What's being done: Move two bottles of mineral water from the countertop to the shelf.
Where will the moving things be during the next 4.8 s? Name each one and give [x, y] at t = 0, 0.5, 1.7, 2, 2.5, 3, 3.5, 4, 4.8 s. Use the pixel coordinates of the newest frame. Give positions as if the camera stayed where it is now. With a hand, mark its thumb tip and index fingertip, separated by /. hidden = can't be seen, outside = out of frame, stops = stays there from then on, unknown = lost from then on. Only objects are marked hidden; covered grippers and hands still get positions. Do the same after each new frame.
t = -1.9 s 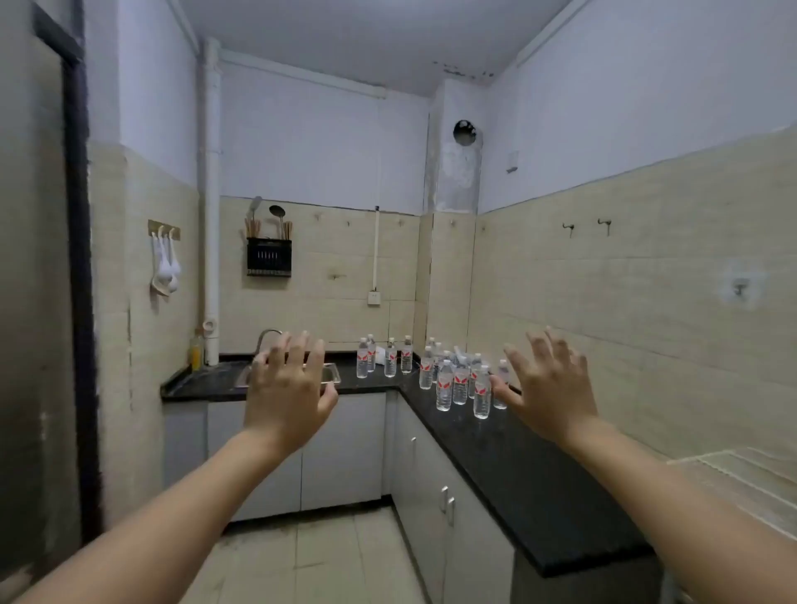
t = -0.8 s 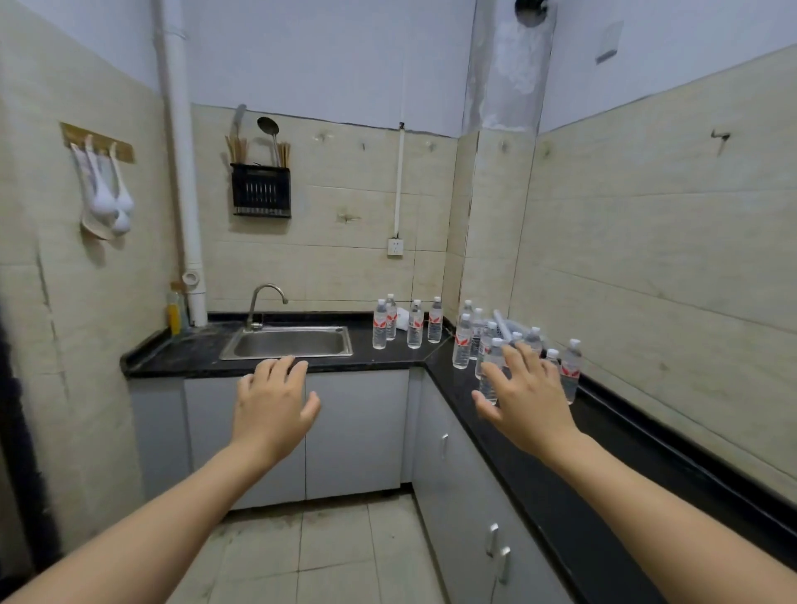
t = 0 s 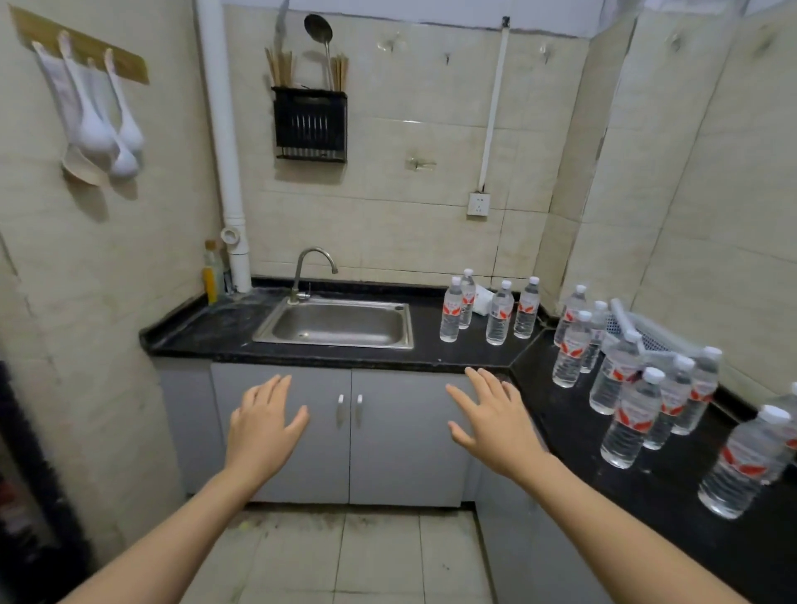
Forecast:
clear water bottle with red label: [451, 310] [451, 310] [451, 310] [452, 308] [453, 310] [458, 311] [450, 298] [508, 283] outside
clear water bottle with red label: [499, 313] [499, 313] [499, 313] [499, 311] [496, 312] [498, 315] [501, 310] [550, 293] hidden
left hand: [301, 402]/[284, 369] [350, 367]/[343, 354] [449, 326]/[431, 310] [458, 317]/[449, 298] [463, 315]/[453, 308] [467, 317]/[456, 307] [453, 304]/[453, 295] [506, 292]/[517, 281] outside
right hand: [458, 457]/[459, 413] [443, 394]/[455, 381] [485, 332]/[502, 325] [488, 323]/[509, 313] [484, 315]/[500, 314] [488, 316]/[504, 318] [488, 310]/[509, 313] [540, 300]/[557, 300] unknown

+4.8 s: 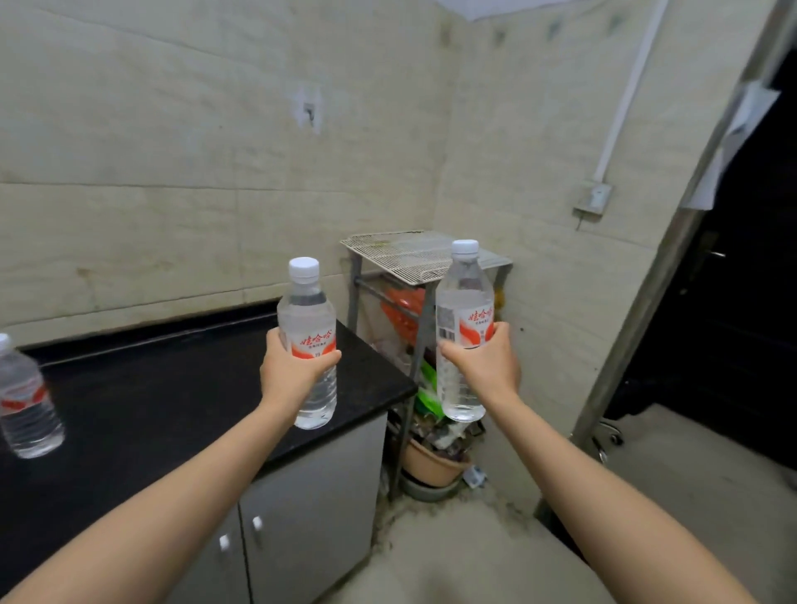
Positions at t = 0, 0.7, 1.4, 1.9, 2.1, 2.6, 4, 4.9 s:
clear water bottle with red label: [308, 344] [416, 202] [406, 198] [402, 196] [408, 198] [427, 202] [440, 203] hidden
clear water bottle with red label: [464, 331] [495, 207] [465, 203] [445, 198] [446, 204] [448, 203] [453, 202] hidden
left hand: [340, 353]/[300, 329] [435, 205]/[411, 195] [417, 206]/[397, 197] [407, 204]/[387, 198] [412, 207]/[393, 202] [432, 209]/[416, 204] [372, 232]/[361, 232] [474, 441]/[458, 463]
right hand: [439, 338]/[477, 331] [480, 212]/[504, 210] [455, 207]/[468, 207] [435, 204]/[445, 202] [436, 210]/[447, 208] [439, 221]/[452, 211] [396, 235]/[392, 221] [409, 389]/[389, 374]

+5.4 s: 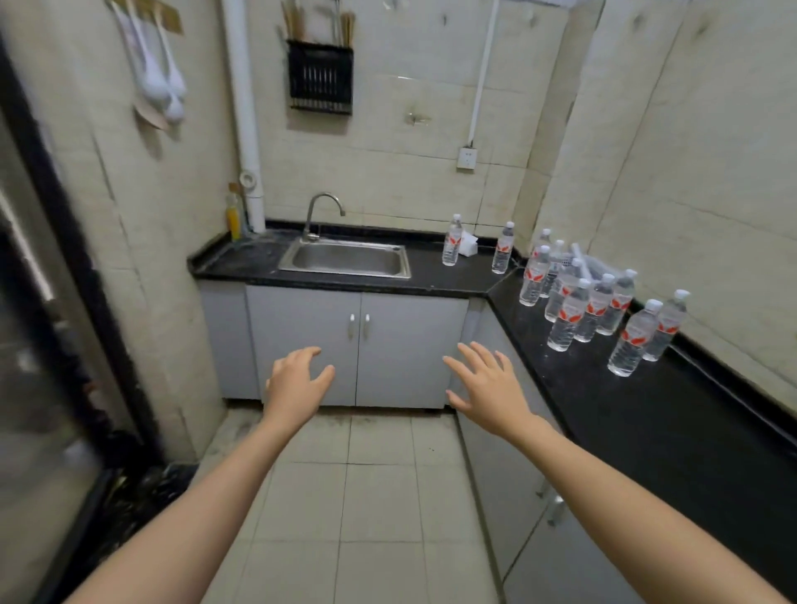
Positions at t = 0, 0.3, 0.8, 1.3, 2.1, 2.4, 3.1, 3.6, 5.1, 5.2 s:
clear water bottle with red label: [452, 240] [452, 240] [452, 240] [452, 240] [452, 240] [452, 240] [451, 239] [452, 242] [514, 233] [525, 242]
clear water bottle with red label: [503, 248] [503, 248] [503, 248] [503, 248] [503, 248] [503, 248] [504, 248] [499, 245] [557, 245] [570, 255]
left hand: [329, 364]/[315, 349] [327, 309]/[316, 295] [362, 251]/[356, 243] [387, 228]/[385, 224] [442, 250]/[439, 249] [443, 256]/[438, 255] [461, 245]/[445, 235] [460, 246]/[449, 239] [511, 243]/[519, 232] [521, 253]/[530, 239]
right hand: [455, 416]/[454, 374] [405, 354]/[404, 319] [421, 299]/[424, 276] [439, 265]/[446, 252] [477, 260]/[486, 256] [476, 262]/[485, 259] [489, 253]/[512, 251] [489, 248]/[504, 247] [542, 252]/[570, 240] [553, 261]/[586, 250]

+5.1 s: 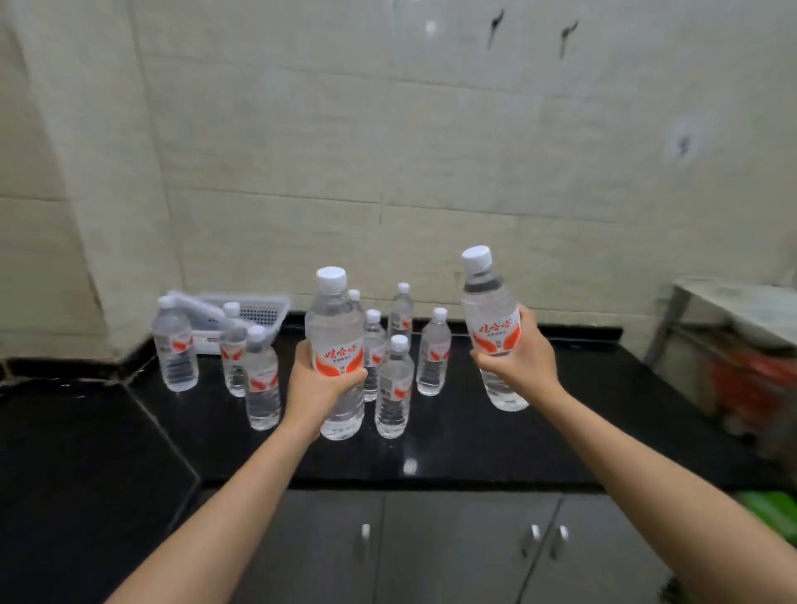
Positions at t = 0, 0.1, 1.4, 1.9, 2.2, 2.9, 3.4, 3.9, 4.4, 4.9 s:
clear water bottle with red label: [336, 354] [403, 356] outside outside outside outside outside outside outside outside
clear water bottle with red label: [494, 329] [565, 333] outside outside outside outside outside outside outside outside
left hand: [370, 375]/[336, 343] [432, 378]/[399, 344] outside outside outside outside outside outside outside outside/[796, 272]
right hand: [473, 353]/[498, 311] [539, 355]/[567, 313] outside outside outside outside outside outside outside outside

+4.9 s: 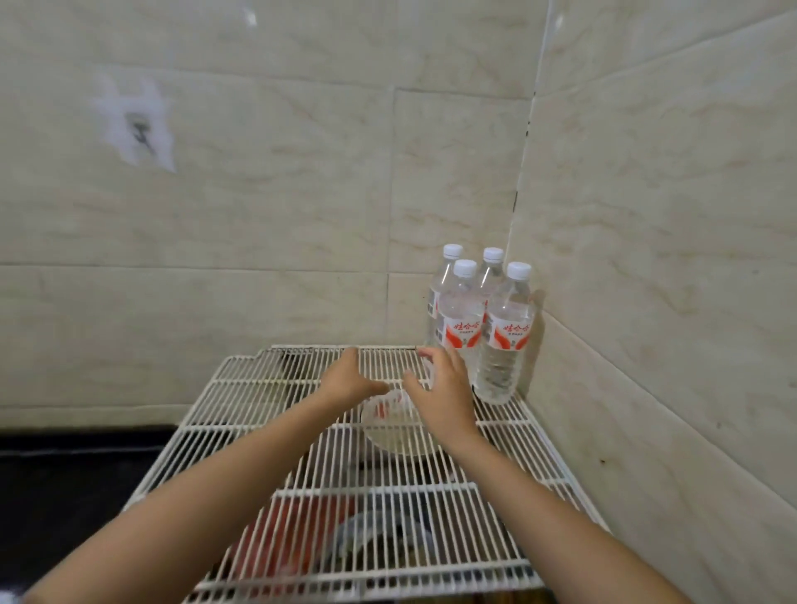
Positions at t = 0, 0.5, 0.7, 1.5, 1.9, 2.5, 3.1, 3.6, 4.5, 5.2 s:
left hand: [390, 386]/[353, 346] outside unknown
right hand: [407, 368]/[416, 346] outside outside unknown

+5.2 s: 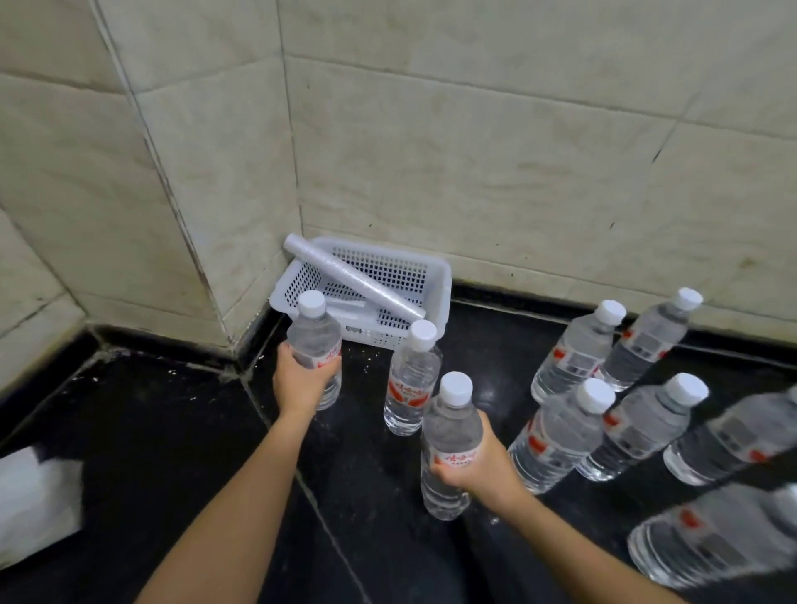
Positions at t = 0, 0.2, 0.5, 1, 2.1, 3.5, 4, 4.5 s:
clear water bottle with red label: [315, 350] [314, 368] [333, 409] outside outside outside outside outside
clear water bottle with red label: [450, 446] [454, 442] [455, 459] outside outside hidden outside outside
left hand: [340, 359]/[306, 347] [341, 380]/[303, 349] [358, 430]/[323, 387] outside/[513, 576] outside unknown
right hand: [426, 465]/[443, 426] [429, 457]/[444, 422] [430, 480]/[452, 429] outside/[615, 603] outside unknown

